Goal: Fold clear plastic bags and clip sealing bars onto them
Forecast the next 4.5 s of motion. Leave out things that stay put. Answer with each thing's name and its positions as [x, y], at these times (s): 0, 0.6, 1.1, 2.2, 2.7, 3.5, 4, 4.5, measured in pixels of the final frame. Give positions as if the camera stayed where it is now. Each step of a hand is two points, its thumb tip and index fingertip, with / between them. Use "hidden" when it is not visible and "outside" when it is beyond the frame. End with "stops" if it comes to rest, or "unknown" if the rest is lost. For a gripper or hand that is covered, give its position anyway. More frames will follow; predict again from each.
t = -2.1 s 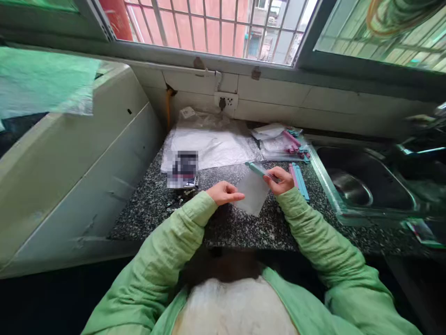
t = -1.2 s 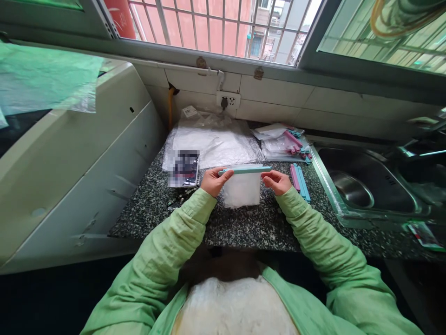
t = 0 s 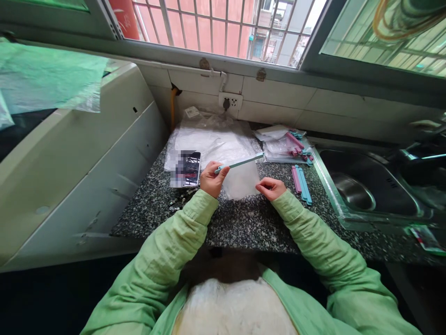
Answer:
folded plastic bag with teal sealing bar: [242, 175] [242, 175] [243, 181] [264, 163] [279, 140] [277, 132] stops
left hand: [229, 166]/[227, 171] [231, 168]/[228, 168] [233, 170]/[232, 174] [259, 162]/[257, 164] [268, 140]/[263, 134] [255, 130]/[255, 130] [213, 126]/[211, 121] [224, 128]/[223, 125]
right hand: [255, 185]/[257, 189] [254, 186]/[255, 188] [266, 178]/[270, 167] [284, 159]/[284, 155] [297, 137]/[297, 137] [294, 128]/[297, 127] [238, 125]/[236, 122] [234, 122]/[234, 124]

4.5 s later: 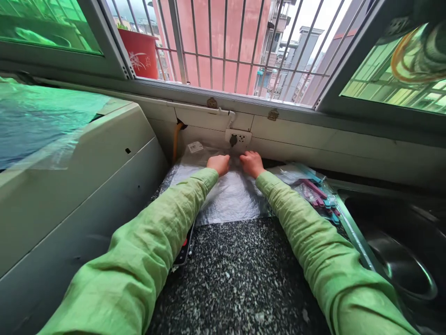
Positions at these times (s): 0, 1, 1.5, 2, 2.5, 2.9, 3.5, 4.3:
clear plastic bag: [236, 174] [247, 269] [250, 269] [252, 267] [252, 266] [247, 257] stops
left hand: [229, 167]/[228, 162] [242, 251]/[241, 254] [242, 255]/[239, 252] [242, 252]/[241, 252] [239, 250]/[239, 253] [235, 244]/[235, 246] [237, 247]/[240, 244] [240, 248]/[239, 250]
right hand: [242, 160]/[241, 161] [257, 264]/[251, 257] [263, 250]/[263, 252] [266, 252]/[268, 258] [269, 252]/[270, 258] [261, 254]/[261, 255] stops

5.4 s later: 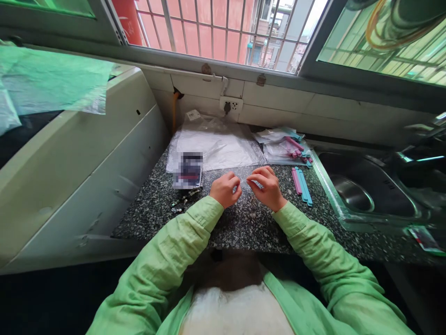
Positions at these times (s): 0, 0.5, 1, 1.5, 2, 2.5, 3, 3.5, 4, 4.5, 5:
clear plastic bag: [244, 186] [246, 185] [247, 189] [246, 183] [245, 185] [245, 185] [246, 190] [246, 196] [244, 197] [244, 198] [242, 194]
left hand: [240, 185]/[239, 186] [240, 182]/[239, 187] [247, 187]/[244, 182] [240, 178]/[238, 182] [240, 178]/[238, 178] [240, 180]/[236, 185] [244, 188]/[238, 190] [245, 195]/[239, 196] [245, 195]/[239, 197] [246, 194]/[240, 196] [242, 188]/[237, 190]
right hand: [248, 180]/[246, 181] [255, 177]/[254, 180] [250, 182]/[248, 184] [254, 177]/[254, 179] [251, 180]/[253, 184] [252, 178]/[254, 183] [254, 179]/[257, 183] [250, 183]/[252, 187] stops

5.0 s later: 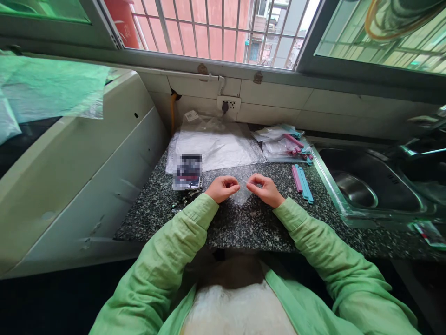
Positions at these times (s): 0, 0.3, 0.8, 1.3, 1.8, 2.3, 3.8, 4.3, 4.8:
left hand: [242, 187]/[237, 190] [241, 188]/[237, 191] [243, 186]/[238, 188] [239, 182]/[235, 185] [242, 184]/[237, 185] [235, 174]/[230, 178] [240, 183]/[237, 186] stops

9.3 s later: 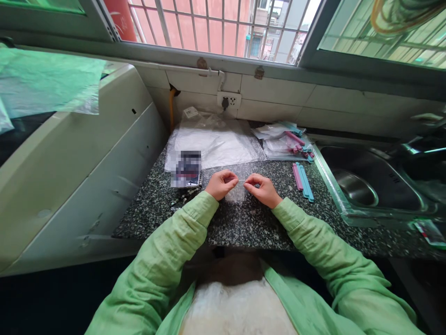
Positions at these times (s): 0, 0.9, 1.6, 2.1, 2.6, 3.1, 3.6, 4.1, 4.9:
left hand: [239, 180]/[237, 182] [239, 181]/[237, 184] [240, 177]/[236, 178] [239, 177]/[234, 179] [236, 174]/[231, 177] [236, 173]/[231, 175] [236, 175]/[231, 176] [242, 182]/[237, 183] [239, 177]/[233, 180]

